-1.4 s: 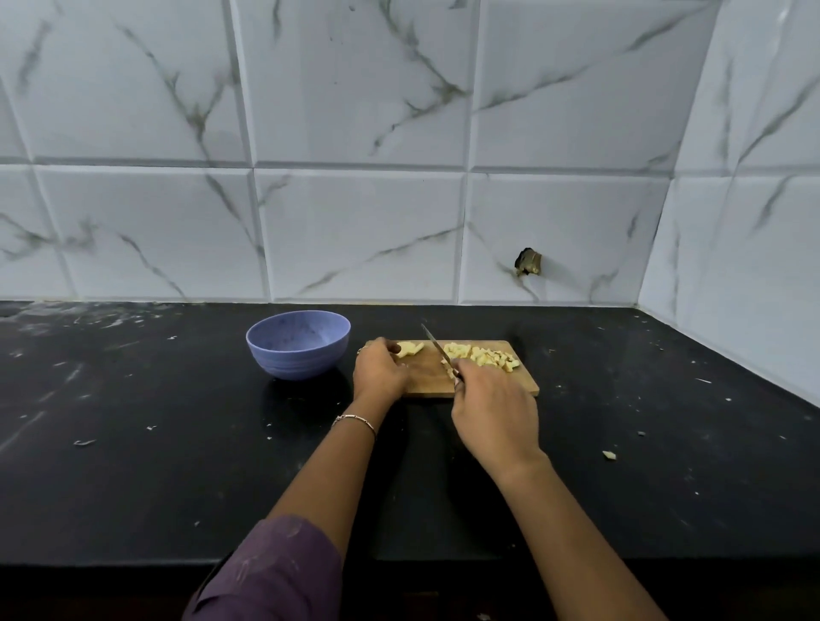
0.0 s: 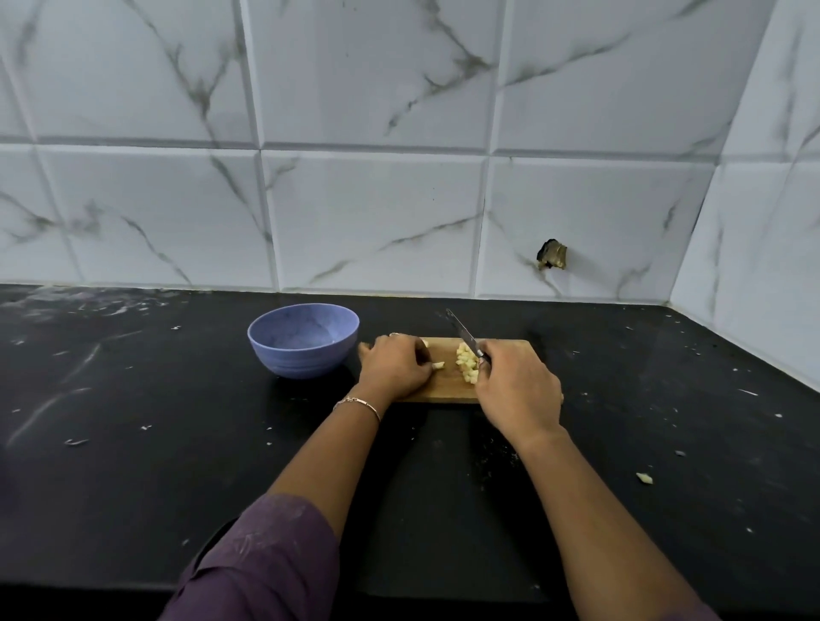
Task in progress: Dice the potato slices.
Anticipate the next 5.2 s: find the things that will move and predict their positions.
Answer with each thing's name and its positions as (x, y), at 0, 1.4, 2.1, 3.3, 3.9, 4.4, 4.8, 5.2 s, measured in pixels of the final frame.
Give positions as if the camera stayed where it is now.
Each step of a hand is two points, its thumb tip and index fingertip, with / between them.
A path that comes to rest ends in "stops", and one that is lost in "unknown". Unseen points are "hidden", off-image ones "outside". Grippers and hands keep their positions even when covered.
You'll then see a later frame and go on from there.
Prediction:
black-handled kitchen knife: (477, 350) (456, 398) (475, 400) (459, 399) (458, 401) (455, 399) (475, 397) (457, 400)
left hand: (436, 359)/(426, 357) (428, 369)/(427, 367) (428, 371)/(427, 370) (425, 371)/(423, 369) (429, 370)/(428, 368) (431, 371)/(429, 369) (433, 369)/(429, 368) (422, 371)/(423, 370)
right hand: (484, 353)/(478, 343) (465, 420)/(462, 376) (486, 415)/(484, 375) (472, 419)/(468, 377) (470, 418)/(469, 375) (467, 418)/(465, 375) (486, 414)/(488, 374) (471, 420)/(468, 376)

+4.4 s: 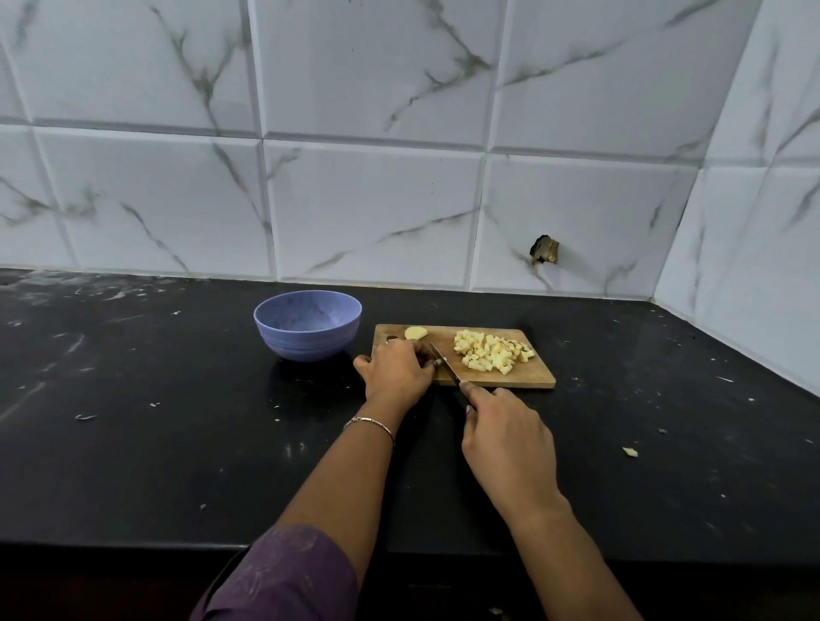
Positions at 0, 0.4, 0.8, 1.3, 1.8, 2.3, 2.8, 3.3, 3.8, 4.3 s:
black-handled kitchen knife: (456, 379) (475, 377) (459, 379) (453, 381) (458, 382) (455, 378) (464, 379) (477, 373) (459, 338) (467, 320)
left hand: (431, 356)/(428, 354) (433, 353)/(429, 353) (422, 355)/(423, 354) (424, 357)/(425, 355) (427, 355)/(424, 354) (404, 354)/(417, 343) (397, 353)/(406, 338) (399, 356)/(408, 341) (411, 361)/(405, 338) (402, 338)/(408, 315)
right hand: (468, 396)/(465, 357) (486, 392)/(487, 355) (472, 397)/(469, 357) (464, 396)/(462, 359) (472, 403)/(466, 359) (470, 395)/(465, 359) (476, 394)/(472, 361) (487, 388)/(484, 356) (468, 343)/(461, 332) (474, 321)/(473, 305)

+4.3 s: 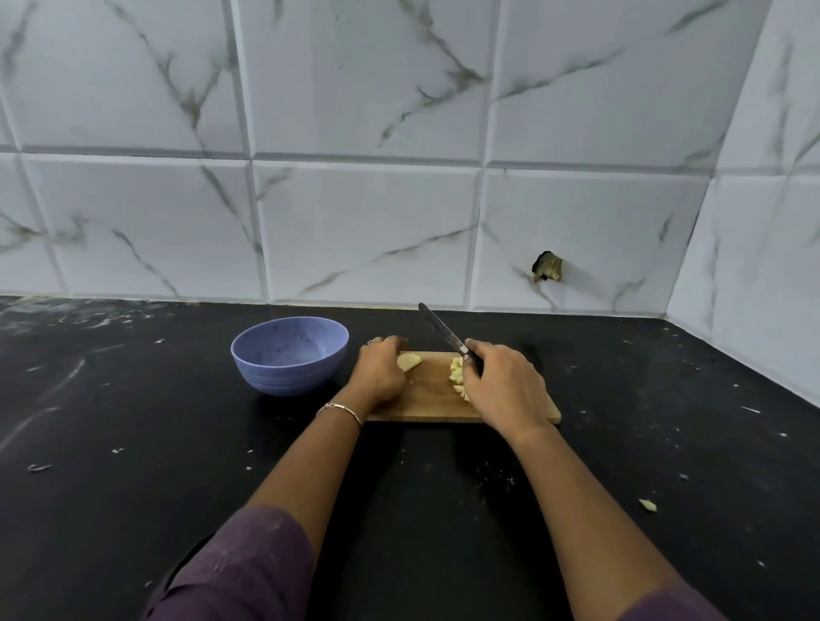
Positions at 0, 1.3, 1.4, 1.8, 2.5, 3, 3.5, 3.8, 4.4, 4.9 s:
black-handled kitchen knife: (461, 348) (445, 345) stops
long potato strip: hidden (412, 363) (412, 363) (414, 361) (419, 365) (421, 366) (421, 366) (421, 366) (421, 366) (430, 367)
left hand: (394, 367)/(401, 341) (384, 356)/(388, 337) (385, 353)/(387, 335) (405, 358)/(414, 331) (419, 369)/(413, 340) (413, 364)/(410, 338) (413, 359)/(396, 341) (397, 360)/(400, 344) (408, 353)/(404, 339) (430, 361)/(414, 363)
right hand: (468, 350)/(469, 332) (451, 346)/(452, 336) stops

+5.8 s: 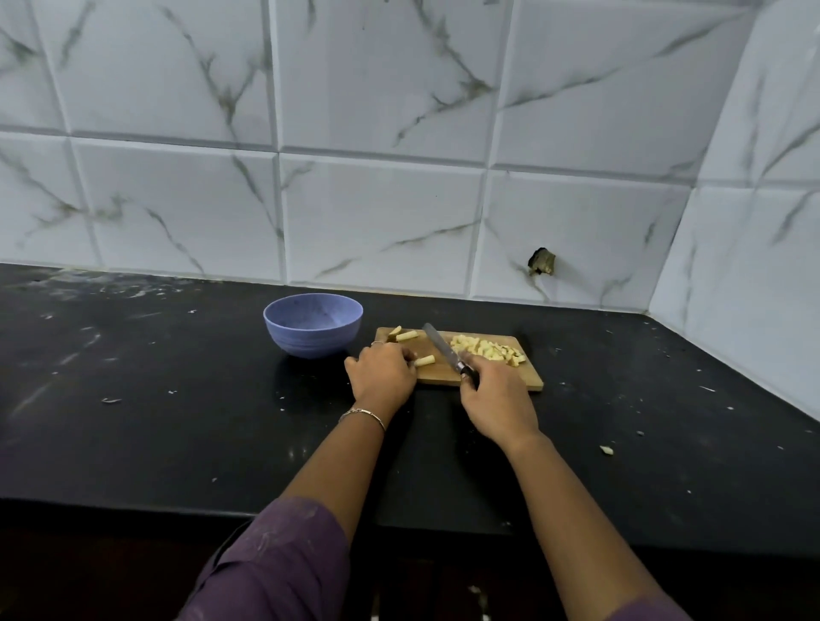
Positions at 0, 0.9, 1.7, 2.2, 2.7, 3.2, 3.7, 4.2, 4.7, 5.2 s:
black-handled kitchen knife: (455, 361) (454, 384) (448, 382) (451, 383) (447, 383) (462, 381) (447, 382) (441, 382) (460, 381) (444, 382)
right hand: (463, 372)/(458, 346) (464, 395)/(460, 365) (463, 404)/(453, 387) (460, 392)/(456, 363) (454, 400)/(450, 366) (470, 397)/(465, 369) (457, 394)/(454, 361) (455, 399)/(447, 364) (471, 398)/(466, 361) (455, 395)/(453, 361)

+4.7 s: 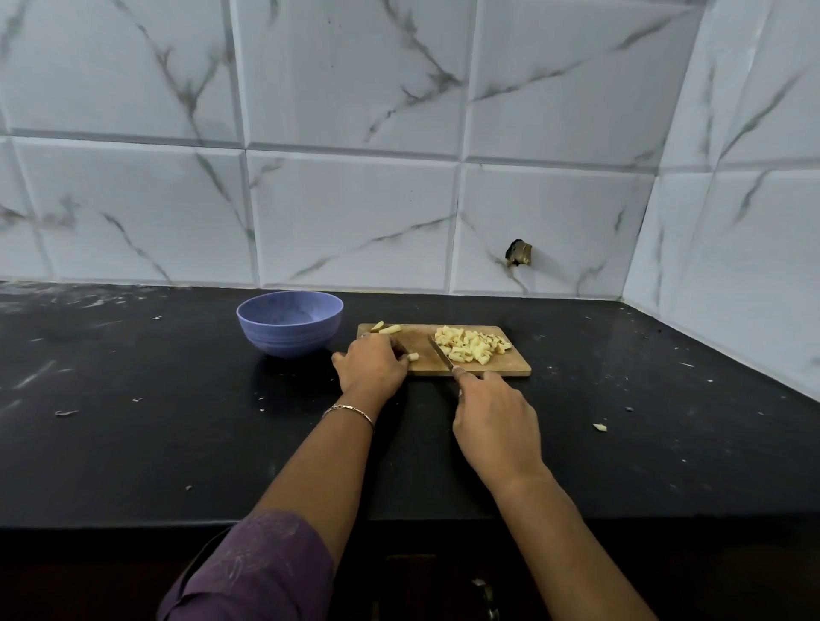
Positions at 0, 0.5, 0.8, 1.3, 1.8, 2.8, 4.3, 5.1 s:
black-handled kitchen knife: (450, 368) (433, 369) (432, 369) (432, 371) (449, 368) (430, 370) (445, 365) (457, 337)
left hand: (408, 350)/(400, 348) (404, 349)/(398, 349) (404, 351)/(399, 348) (405, 351)/(399, 349) (408, 350)/(399, 350) (401, 350)/(401, 347) (387, 345)/(380, 331) (373, 348)/(380, 330)
right hand: (462, 384)/(455, 347) (446, 381)/(441, 348) (445, 384)/(436, 353) (449, 385)/(439, 349) (463, 389)/(453, 349) (444, 385)/(434, 354) (466, 387)/(453, 348) (463, 350)/(463, 314)

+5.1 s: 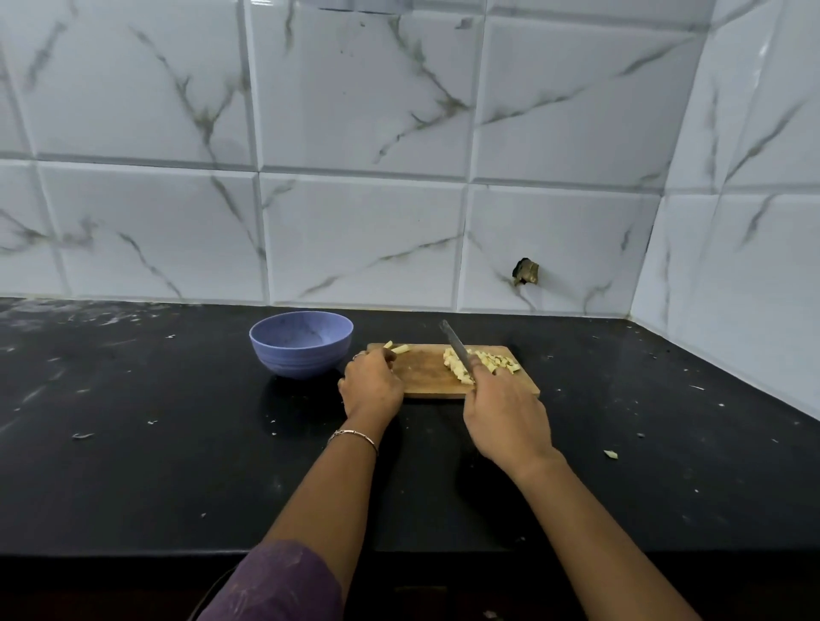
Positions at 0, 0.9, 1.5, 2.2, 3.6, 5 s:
black-handled kitchen knife: (466, 361) (439, 328) (431, 324) (434, 326) (454, 393) (441, 389)
pale yellow potato slice: (400, 350) (405, 347) (413, 356) (424, 368) (424, 377) (420, 378)
left hand: (382, 369)/(389, 351) (389, 348)/(396, 338) (406, 345)/(400, 343) (416, 362)/(410, 363) (410, 375)/(409, 375) (410, 374)/(405, 377)
right hand: (473, 375)/(473, 338) (441, 337)/(449, 308) (440, 337)/(443, 313) (438, 337)/(443, 320) (469, 407)/(459, 374) (459, 409)/(443, 371)

